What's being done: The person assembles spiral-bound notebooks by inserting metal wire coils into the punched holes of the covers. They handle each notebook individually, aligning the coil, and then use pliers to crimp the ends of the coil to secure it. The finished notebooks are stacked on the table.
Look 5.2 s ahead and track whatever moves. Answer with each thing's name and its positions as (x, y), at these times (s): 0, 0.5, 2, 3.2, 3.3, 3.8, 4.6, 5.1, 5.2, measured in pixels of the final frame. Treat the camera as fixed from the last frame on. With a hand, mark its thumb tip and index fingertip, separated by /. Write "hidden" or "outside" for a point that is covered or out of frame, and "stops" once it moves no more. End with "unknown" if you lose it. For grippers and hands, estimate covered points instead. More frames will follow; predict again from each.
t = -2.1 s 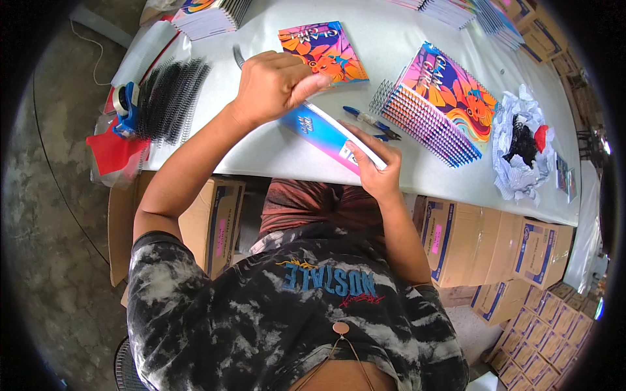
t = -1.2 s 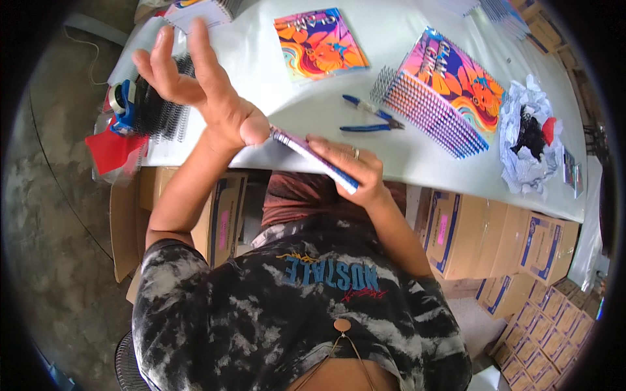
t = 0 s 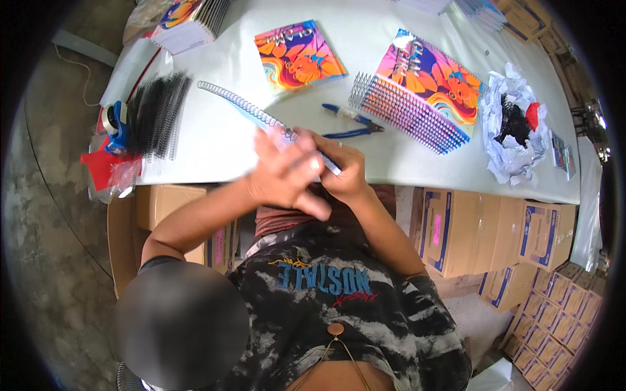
colorful Glam Girl notebook: (269, 125) (260, 120) (318, 175) (431, 77) stops
colorful Glam Girl notebook: (298, 57) (298, 57) (298, 57) (298, 57) (298, 57) (294, 57) (283, 138) stops
black wire spiral coil: (256, 111) (265, 116) (376, 163) (420, 101) (421, 101) (415, 99) stops
left hand: (319, 219)/(325, 161) (333, 201)/(323, 143) (273, 143)/(278, 138) (384, 62)/(376, 57) (385, 62)/(376, 57) (295, 90)/(295, 72) (250, 146)/(248, 125) (191, 110)/(185, 109) (187, 107)/(188, 102)
right hand: (307, 157)/(305, 127) (301, 162)/(299, 132) (306, 154)/(309, 139) (463, 123)/(478, 117) (462, 123)/(478, 115) (360, 162)/(366, 140) (316, 145)/(321, 129) (323, 149)/(317, 128) (327, 149)/(321, 127)

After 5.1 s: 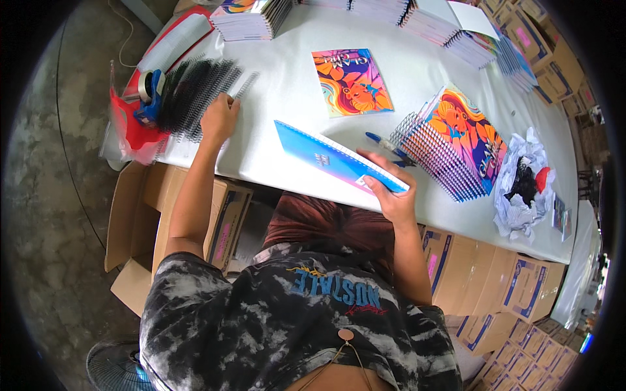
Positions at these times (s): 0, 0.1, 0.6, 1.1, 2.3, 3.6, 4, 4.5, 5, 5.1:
colorful Glam Girl notebook: (335, 161) (333, 161) (342, 152) (345, 159) (339, 163) (334, 168) (326, 169) (330, 175) (329, 174) (333, 165)
black wire spiral coil: (238, 96) (231, 89) (277, 108) (258, 112) (269, 102) (274, 112) (294, 134) (290, 129) (294, 116) (295, 114)
left hand: (234, 102)/(227, 98) (233, 97)/(233, 93) (279, 108)/(279, 115) (285, 120)/(284, 114) (304, 192)/(306, 132) (311, 179)/(302, 127) (320, 136)/(280, 62) (316, 220)/(314, 154) (339, 189)/(305, 90) (333, 215)/(333, 145)
right hand: (367, 177)/(368, 157) (369, 178)/(371, 157) (376, 170)/(378, 152) (379, 175)/(378, 158) (363, 185)/(363, 167) (355, 186)/(356, 166) (356, 184)/(352, 164) (346, 187)/(345, 166) (350, 187)/(348, 165) (353, 181)/(352, 160)

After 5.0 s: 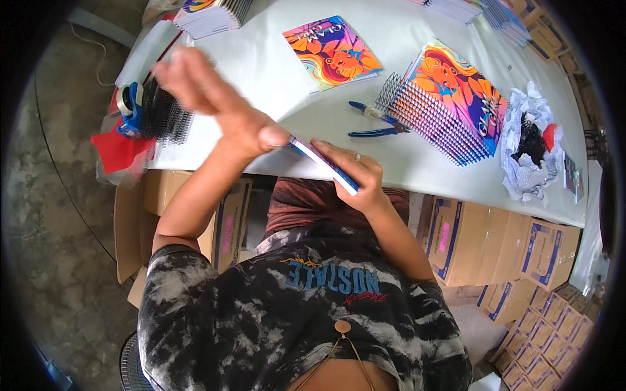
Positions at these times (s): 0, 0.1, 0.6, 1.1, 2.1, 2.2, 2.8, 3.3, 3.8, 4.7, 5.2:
colorful Glam Girl notebook: (305, 152) (308, 143) (300, 146) (285, 129) (327, 179) (332, 170) (439, 78) (458, 88) stops
colorful Glam Girl notebook: (332, 53) (332, 53) (332, 53) (332, 53) (332, 53) (332, 53) (332, 53) (332, 53) (321, 54) (306, 107) (304, 127)
black wire spiral coil: (254, 101) (255, 98) (294, 135) (280, 117) (366, 130) (366, 132) (439, 84) (472, 65) (470, 60) stops
blue-handled pliers: (379, 121) (379, 121) (379, 121) (379, 121) (379, 121) (379, 121) (379, 121) (379, 121) (394, 119) (443, 169) (443, 169)
left hand: (317, 167)/(256, 71) (320, 195)/(303, 121) (323, 152)/(287, 73) (323, 223)/(335, 169) (294, 118)/(303, 109) (318, 117)/(326, 108) (408, 35)/(388, 20) (416, 61)/(406, 66) (337, 42)/(316, 25) (316, 181)/(323, 130) (301, 179)/(315, 149)
right hand: (333, 163)/(324, 140) (336, 156)/(329, 134) (333, 160)/(324, 137) (323, 165)/(317, 136) (328, 132)/(323, 115) (339, 130)/(342, 119) (539, 158)/(546, 140) (489, 133)/(492, 129) (341, 162)/(353, 131) (391, 197)/(405, 173) (317, 90)/(335, 60)

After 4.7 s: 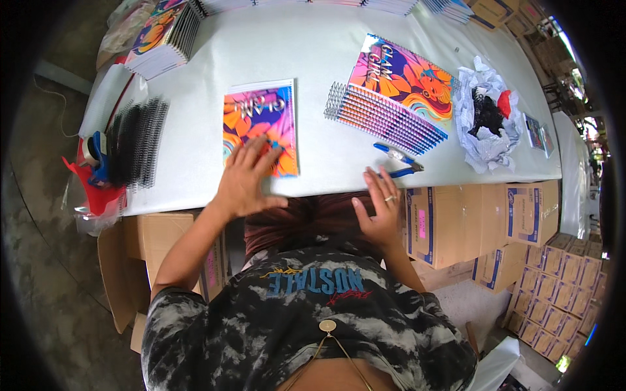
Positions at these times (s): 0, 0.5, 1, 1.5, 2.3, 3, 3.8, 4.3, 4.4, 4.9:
colorful Glam Girl notebook: (260, 130) (260, 150) (262, 152) (292, 135) (295, 148) (294, 140) (295, 145) (293, 150) stops
black wire spiral coil: hidden hidden hidden hidden (159, 133) (217, 125) (204, 124) (215, 126) stops
left hand: (282, 199)/(279, 150) (267, 201)/(274, 170) (221, 181)/(218, 174) (258, 155)/(251, 140) (171, 130)/(160, 125) (216, 118)/(225, 130) (218, 110)/(221, 120) (227, 126)/(227, 110) (231, 126)/(229, 108) (223, 132)/(230, 117)
right hand: (356, 200)/(365, 174) (267, 112)/(280, 79) (307, 142)/(305, 121) (324, 149)/(324, 139) (332, 152)/(328, 129) (334, 145)/(331, 127) (332, 152)/(328, 135) (329, 159)/(319, 143) stops

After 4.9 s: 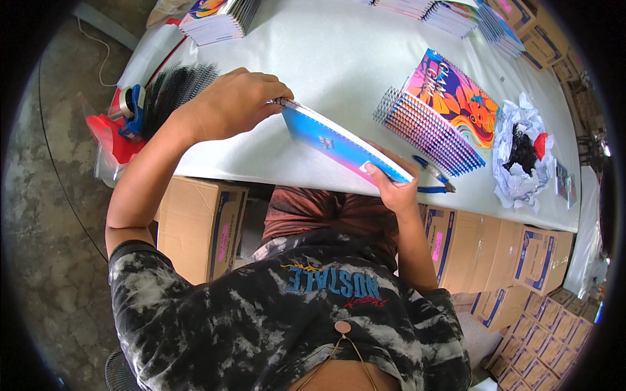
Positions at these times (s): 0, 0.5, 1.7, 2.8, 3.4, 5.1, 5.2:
colorful Glam Girl notebook: (338, 144) (337, 141) (319, 161) (305, 169) (309, 165) (309, 176) (326, 163)
black wire spiral coil: (271, 102) (272, 100) (259, 122) hidden (313, 172) (346, 151) (370, 148)
left hand: (276, 109)/(285, 96) (275, 107)/(283, 88) (288, 166)/(245, 115) (310, 179)/(282, 105) (303, 203)/(324, 135) (306, 141)/(307, 132) (324, 137)/(321, 110)
right hand: (370, 163)/(366, 145) (369, 164)/(364, 145) (341, 182)/(342, 161) (330, 179)/(325, 158) (324, 174)/(318, 150) (317, 145)/(325, 137) (347, 131)/(363, 113)

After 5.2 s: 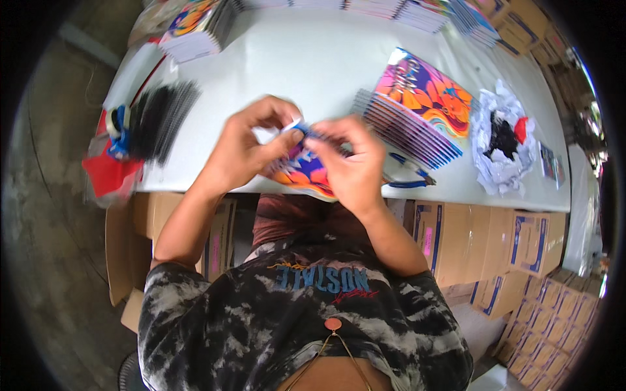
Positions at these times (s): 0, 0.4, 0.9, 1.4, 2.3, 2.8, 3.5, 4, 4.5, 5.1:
colorful Glam Girl notebook: (301, 168) (437, 91) (426, 95) (426, 95) (400, 115) (356, 123) stops
black wire spiral coil: (342, 150) (420, 117) (406, 114) (406, 114) (377, 139) (328, 154) stops
blue-handled pliers: (411, 173) (411, 173) (411, 173) (298, 133) (245, 109) (253, 120) (226, 183) (261, 181) (300, 179) (294, 178)
stack of colorful spiral notebooks: (415, 109) (415, 109) (415, 109) (415, 109) (389, 129) (372, 150) stops
left hand: (296, 144)/(291, 118) (389, 75)/(377, 65) (402, 134)/(406, 118) (292, 150)/(285, 126) (365, 92)/(374, 107) (266, 134)/(248, 112) (233, 171)/(265, 167) (271, 166)/(298, 169) (305, 163)/(331, 171) (296, 163)/(324, 176)
right hand: (317, 136)/(329, 118) (459, 136)/(471, 140) (456, 159)/(469, 155) (473, 164)/(458, 157) (446, 150)/(432, 135) (427, 138)/(452, 101) (244, 161)/(238, 153) (314, 148)/(312, 131) (306, 141)/(307, 131) (309, 136)/(310, 134)

